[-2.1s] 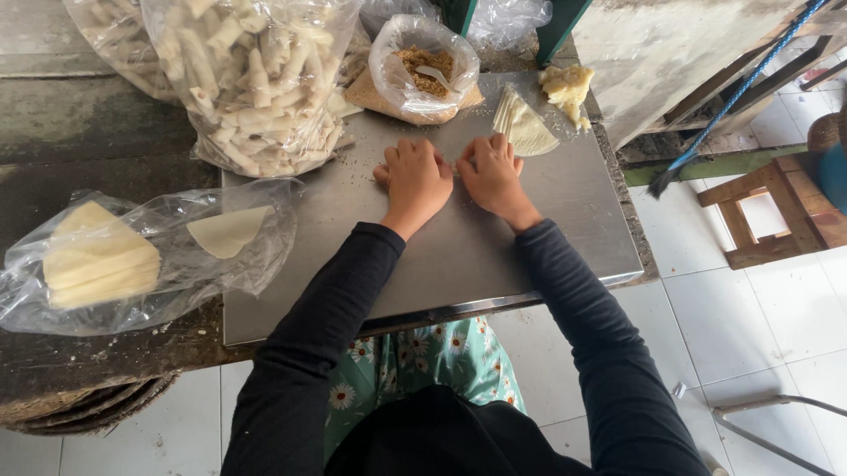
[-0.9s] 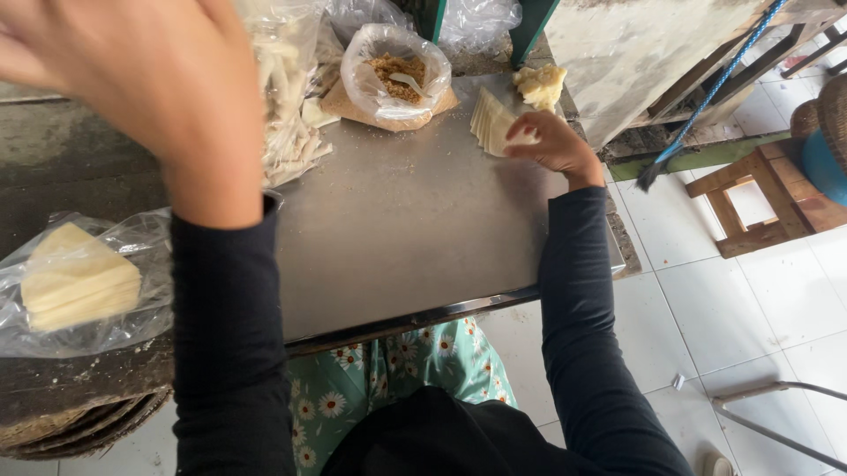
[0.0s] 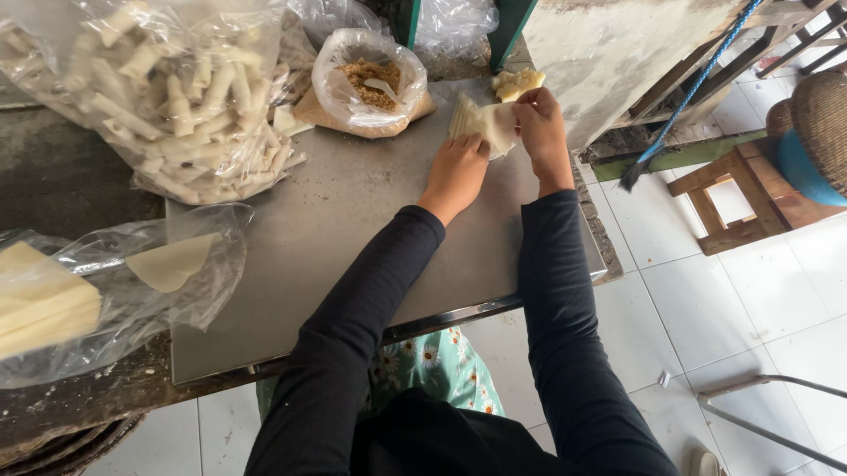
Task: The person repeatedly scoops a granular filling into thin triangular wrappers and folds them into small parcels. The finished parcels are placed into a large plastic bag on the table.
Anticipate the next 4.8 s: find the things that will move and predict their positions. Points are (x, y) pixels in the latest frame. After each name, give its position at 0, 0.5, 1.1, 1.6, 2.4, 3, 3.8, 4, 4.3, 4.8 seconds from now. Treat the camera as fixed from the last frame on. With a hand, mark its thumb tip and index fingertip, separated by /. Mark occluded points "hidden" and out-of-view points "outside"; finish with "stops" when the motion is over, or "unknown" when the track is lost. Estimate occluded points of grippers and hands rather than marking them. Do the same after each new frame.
small plastic spoon: (380, 87) (380, 87) (367, 81) (362, 67) (431, 99) (423, 182) (435, 161) (396, 92) (355, 89) (355, 89)
thin triangular wrapper: (500, 126) (408, 180) (420, 177) (420, 177) (411, 182) stops
left hand: (480, 159)/(485, 143) (392, 171)/(386, 159) (407, 188)/(388, 177) (399, 180)/(392, 178) (385, 186)/(383, 178) (388, 185)/(384, 176) (390, 179)/(386, 176) (389, 182)/(388, 175) (396, 184)/(394, 173) (405, 186)/(399, 172)
right hand: (513, 96)/(512, 93) (410, 179)/(412, 169) (385, 102)/(383, 79) (372, 50)/(370, 49) (476, 82)/(459, 89) (442, 187)/(437, 181) (452, 182)/(448, 176) (409, 105)/(401, 94) (407, 126)/(403, 104) (443, 194)/(434, 189)

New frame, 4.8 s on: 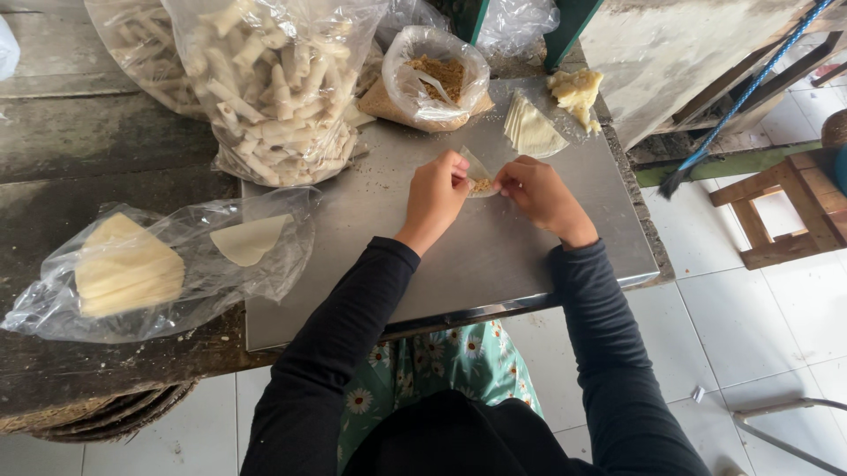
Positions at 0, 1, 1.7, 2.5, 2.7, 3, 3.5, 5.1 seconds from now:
thin triangular wrapper: (479, 177) (472, 177) (469, 175) (465, 173) (464, 172) (466, 175) (464, 167) (464, 163)
left hand: (468, 179)/(464, 166) (467, 179)/(463, 167) (464, 182)/(461, 180) (466, 186)/(455, 182) (464, 175)/(455, 174) (465, 174)/(457, 172) (464, 166)/(455, 164) (460, 153)/(448, 147)
right hand: (506, 189)/(498, 184) (487, 178)/(481, 172) (472, 195)/(471, 181) (473, 179)/(474, 175) (473, 175)/(475, 172) (467, 172)/(475, 166) (467, 165)/(473, 159) (469, 149)/(481, 142)

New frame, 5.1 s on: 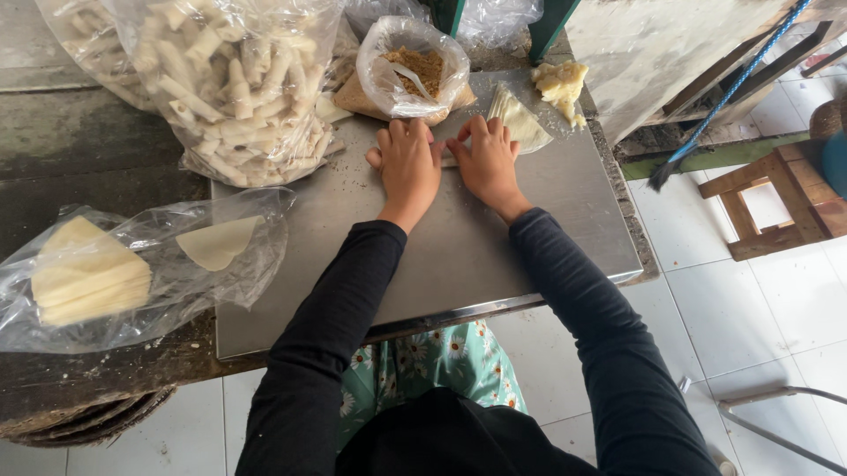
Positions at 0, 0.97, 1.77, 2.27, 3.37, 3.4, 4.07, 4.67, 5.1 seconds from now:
small plastic spoon: (409, 75) (409, 75) (409, 75) (409, 75) (422, 58) (422, 58) (467, 161) (472, 180) (475, 177)
thin triangular wrapper: hidden (523, 119) (525, 125) (459, 164) (453, 174) stops
right hand: (451, 143)/(464, 135) (542, 96)/(544, 97) (531, 95)/(532, 92) (462, 127)/(468, 111) (453, 30)/(441, 35) (458, 30)/(445, 34) (507, 143)/(494, 143) (513, 202)/(500, 190) (517, 199)/(504, 188)

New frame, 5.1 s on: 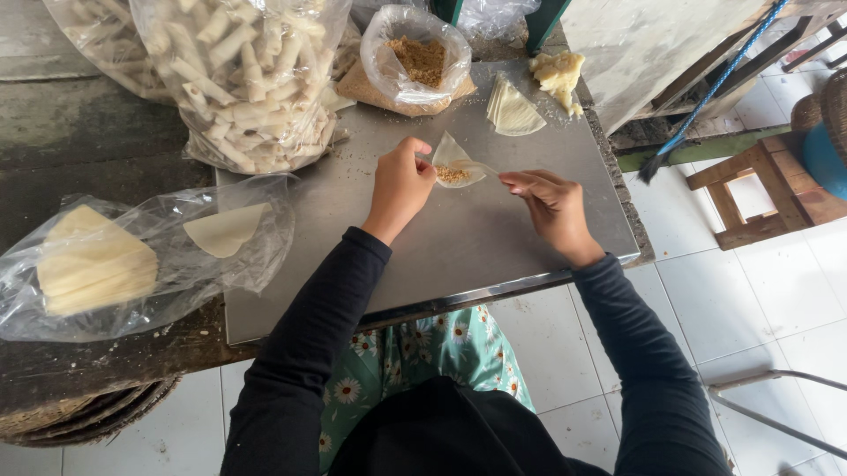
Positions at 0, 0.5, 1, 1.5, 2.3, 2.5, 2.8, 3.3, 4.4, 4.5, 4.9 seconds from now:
small plastic spoon: (474, 167) (480, 170) (428, 55) (414, 61) stops
left hand: (430, 167)/(426, 150) (431, 166)/(426, 149) (435, 169)/(435, 152) (444, 172)/(439, 153) (445, 170)/(444, 158) (446, 170)/(443, 158) (442, 171)/(443, 158) (441, 183)/(441, 177) (441, 171)/(436, 168) stops
right hand: (516, 188)/(503, 176) (526, 188)/(514, 177) (465, 67)/(466, 40) (477, 175)/(489, 168) (479, 174)/(485, 170) (476, 169)/(483, 164) (460, 178)/(461, 162) (457, 183)/(450, 171) (451, 172)/(456, 168) (452, 162)/(458, 161) (454, 168)/(459, 157)

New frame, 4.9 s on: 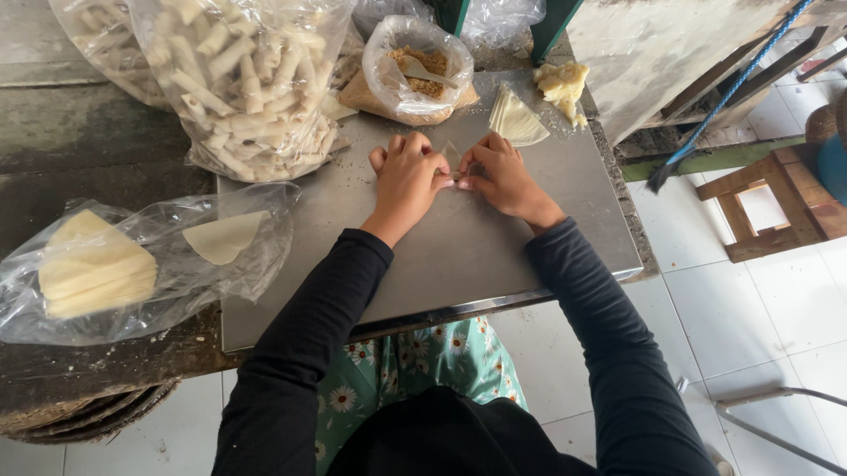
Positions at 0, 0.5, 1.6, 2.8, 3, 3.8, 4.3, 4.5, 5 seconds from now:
thin triangular wrapper: hidden hidden hidden hidden hidden (522, 112) (545, 103) (465, 129) (460, 168)
left hand: (450, 179)/(445, 174) (447, 173)/(442, 171) (434, 152)/(428, 143) unknown
right hand: (460, 180)/(465, 170) (461, 173)/(463, 166) (448, 154)/(461, 145) (531, 136)/(514, 136) (539, 133)/(531, 128) (521, 125)/(528, 120) (550, 90)/(554, 88) (477, 140)/(474, 133) (467, 108)/(482, 93)

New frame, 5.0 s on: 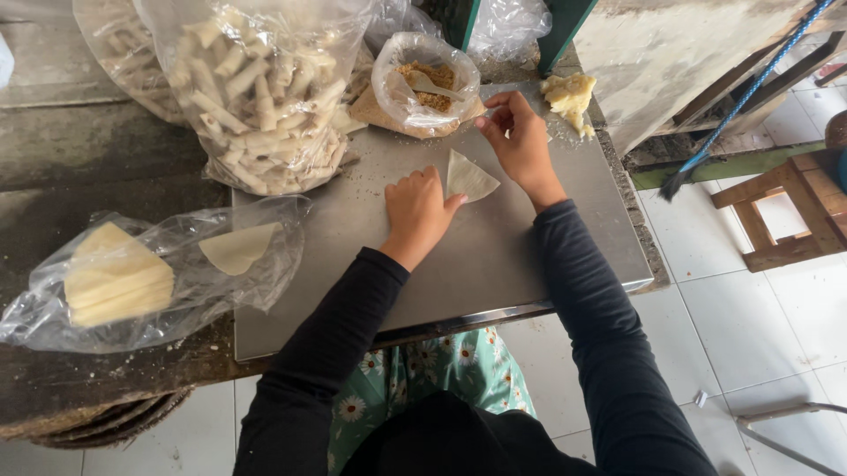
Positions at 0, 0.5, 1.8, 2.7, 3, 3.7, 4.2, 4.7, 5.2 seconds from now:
small plastic spoon: (430, 86) (425, 80) (455, 72) (467, 186) (477, 194) (417, 88) stops
thin triangular wrapper: (467, 178) (465, 180) (455, 187) (455, 186) (456, 186) (454, 183) (459, 182) (457, 179) (449, 177)
left hand: (461, 199)/(432, 191) (448, 191)/(437, 188) (437, 190)/(431, 175) (430, 190)/(428, 175) (432, 190)/(429, 176) (446, 191)/(429, 169) (447, 185)/(440, 167) (446, 191)/(445, 186) (447, 199)/(440, 196)
right hand: (473, 120)/(489, 105) (443, 88)/(449, 78) (494, 56)/(482, 57) (498, 189)/(492, 185) (512, 214)/(499, 204) (444, 94)/(447, 70) (478, 198)/(488, 190) (474, 191)/(482, 187) (454, 200)/(449, 188)

